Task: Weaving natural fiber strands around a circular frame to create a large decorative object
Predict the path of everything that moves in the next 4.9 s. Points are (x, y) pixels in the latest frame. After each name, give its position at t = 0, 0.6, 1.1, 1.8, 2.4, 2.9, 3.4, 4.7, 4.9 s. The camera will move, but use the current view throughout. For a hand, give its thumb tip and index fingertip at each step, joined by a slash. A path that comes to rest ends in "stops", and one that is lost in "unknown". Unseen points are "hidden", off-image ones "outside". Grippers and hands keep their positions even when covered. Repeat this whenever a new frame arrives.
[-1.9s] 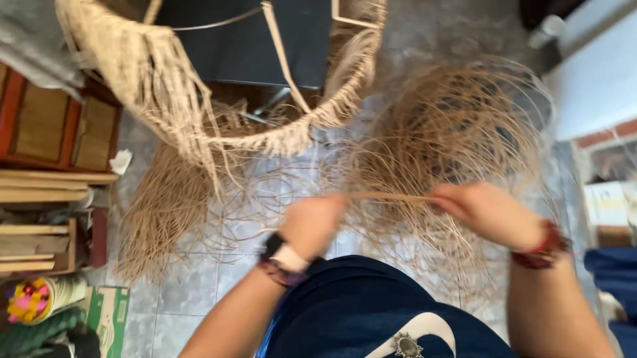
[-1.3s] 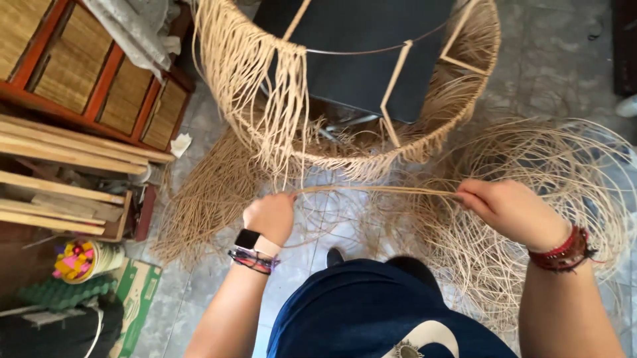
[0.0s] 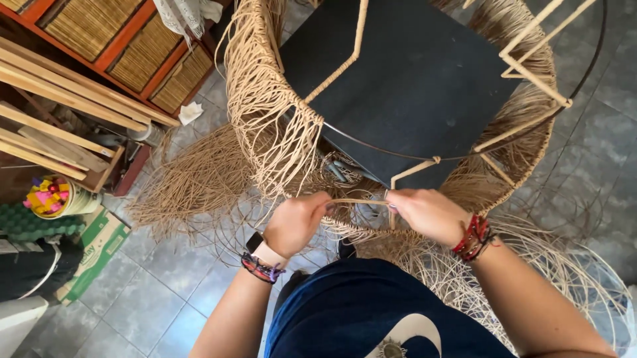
tan fiber strand: (358, 201) (365, 133) (387, 161) (397, 168) (377, 171) (371, 171) (368, 170) (365, 175) (364, 172)
left hand: (327, 206)/(330, 211) (373, 207)/(380, 194) (373, 182)/(368, 186) (399, 159)/(394, 155) (364, 204)/(373, 206) (385, 218)/(392, 215) (365, 239)/(371, 245) (378, 236)/(371, 244) (374, 214)/(379, 216)
right hand: (400, 207)/(387, 206) (399, 140)/(384, 132) (388, 177)/(393, 152) (402, 183)/(401, 176) (381, 190)/(383, 188) (377, 183)/(378, 186) (375, 180)/(371, 183) (367, 179)/(365, 184) (367, 181)/(363, 188)

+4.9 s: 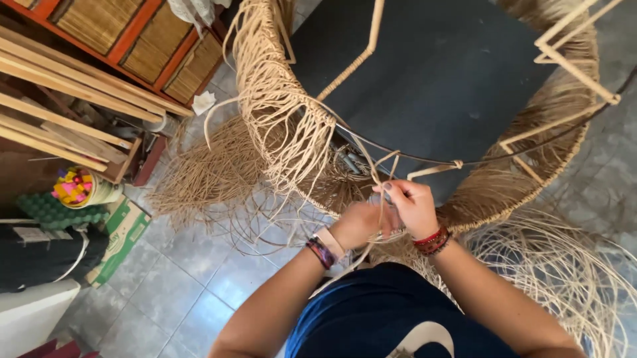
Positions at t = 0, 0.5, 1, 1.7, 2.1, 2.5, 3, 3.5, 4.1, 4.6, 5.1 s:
tan fiber strand: (377, 179) (379, 179) (378, 177) (402, 171) (401, 163) (399, 160) (397, 163) (394, 176) (363, 175) (243, 182) hidden
left hand: (387, 223)/(392, 225) (389, 229)/(393, 227) (383, 226)/(382, 228) (398, 172)/(394, 171) (398, 128)/(400, 128) (399, 109)/(394, 111) (394, 100)/(387, 109) (381, 199)/(389, 216) (342, 221)/(358, 209) (201, 236)/(178, 216) (350, 271)/(354, 263)
right hand: (380, 189)/(376, 197) (384, 187)/(381, 187) (385, 186)/(381, 187) (409, 188)/(408, 179) (406, 193)/(400, 191) (404, 204)/(398, 203) (403, 208)/(397, 210) (387, 231)/(376, 228) (382, 155)/(386, 153) (341, 138)/(345, 127) (391, 291)/(404, 270)

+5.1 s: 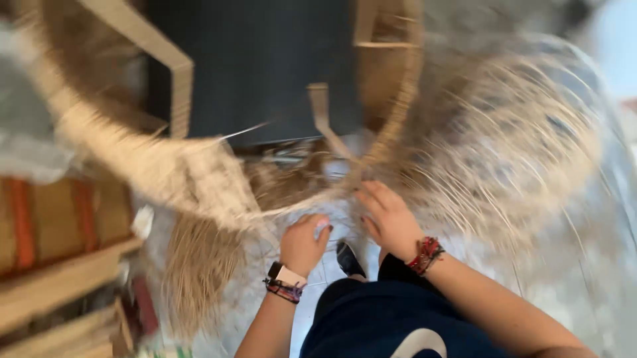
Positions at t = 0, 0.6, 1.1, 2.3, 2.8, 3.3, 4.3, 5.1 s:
tan fiber strand: hidden hidden hidden (583, 212) outside outside outside outside
left hand: (328, 231)/(327, 224) (545, 255)/(557, 254) (502, 230)/(505, 229) (577, 229)/(586, 241) outside outside outside outside
right hand: (363, 216)/(355, 192) (539, 273)/(549, 254) (515, 234)/(521, 221) (636, 301)/(608, 287) outside/(632, 317) outside outside outside

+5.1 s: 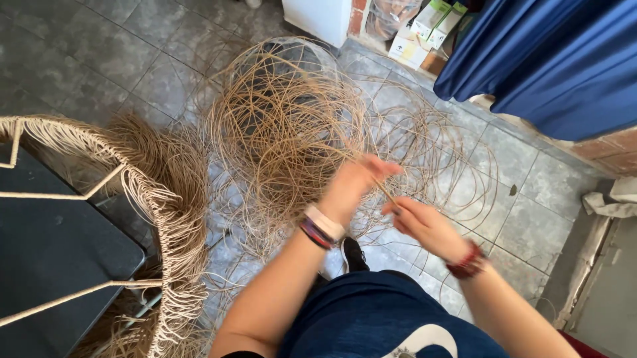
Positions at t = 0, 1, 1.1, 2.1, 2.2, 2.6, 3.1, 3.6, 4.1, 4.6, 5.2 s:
tan fiber strand: (378, 185) (364, 198) (362, 202) (356, 208) (358, 209) (356, 206) (350, 209) (365, 191) (429, 206) (372, 204) (388, 219)
left hand: (365, 154)/(380, 164) (340, 151)/(354, 155) (345, 157)/(358, 167) (339, 165)/(360, 157) (340, 165)/(360, 165) (287, 153)/(302, 166) (297, 159)/(313, 173) (371, 213)/(376, 202) (298, 216)/(300, 205) (321, 179)/(345, 198) (389, 244)/(387, 204)
right hand: (397, 209)/(390, 221) (390, 220)/(384, 234) (390, 215)/(379, 221) (381, 237)/(380, 244) (385, 240)/(386, 247) (430, 218)/(420, 233) (383, 210)/(376, 190) (373, 181)/(366, 187) (430, 169)/(426, 181) (406, 212)/(396, 214) (391, 232)/(398, 237)

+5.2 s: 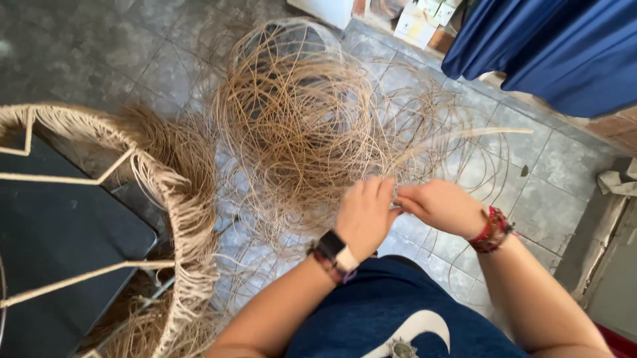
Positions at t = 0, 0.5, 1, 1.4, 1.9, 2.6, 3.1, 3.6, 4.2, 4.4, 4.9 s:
tan fiber strand: (395, 189) (399, 186) (376, 186) (363, 192) (364, 172) (355, 210) (304, 281) outside outside outside outside
left hand: (397, 214)/(394, 173) (364, 188)/(358, 191) (380, 206)/(376, 180) (297, 204)/(291, 212) (327, 211)/(330, 204) (338, 260)/(329, 255) (311, 316)/(309, 321) outside outside outside (70, 340)/(22, 352)
right hand: (399, 203)/(405, 208) (448, 180)/(448, 185) (374, 196)/(379, 198) (427, 185)/(428, 191) (403, 158)/(405, 157) (384, 174)/(385, 172) (313, 251)/(316, 245) (233, 342)/(240, 338) outside (107, 348)/(111, 354) outside

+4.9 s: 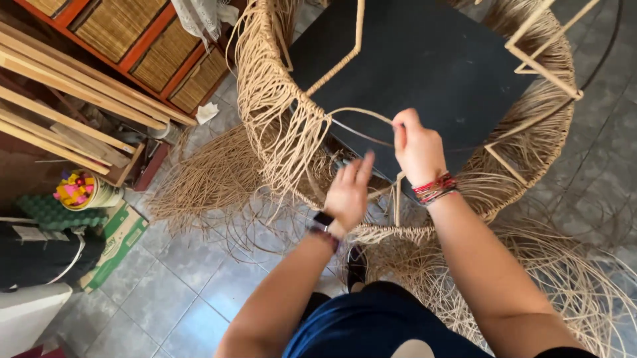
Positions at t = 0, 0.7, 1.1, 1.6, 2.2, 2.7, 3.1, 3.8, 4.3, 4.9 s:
tan fiber strand: (366, 112) (390, 157) (398, 158) (372, 162) (374, 159) (374, 164) (369, 169) (369, 169) (370, 168) (371, 165)
left hand: (367, 185)/(371, 156) (379, 186)/(387, 185) (390, 156)/(384, 149) (362, 199)/(366, 209) (387, 210)/(384, 216) (374, 230)/(377, 241) (379, 239)/(382, 245) (375, 238)/(381, 248) (381, 220)/(386, 222) (372, 228)/(375, 236)
right hand: (396, 129)/(397, 127) (387, 204)/(388, 192) (398, 177)/(395, 172) (377, 176)/(377, 176) (379, 171)/(378, 175) (379, 171)/(377, 174) (373, 173)/(372, 176) (377, 175)/(374, 180) stops

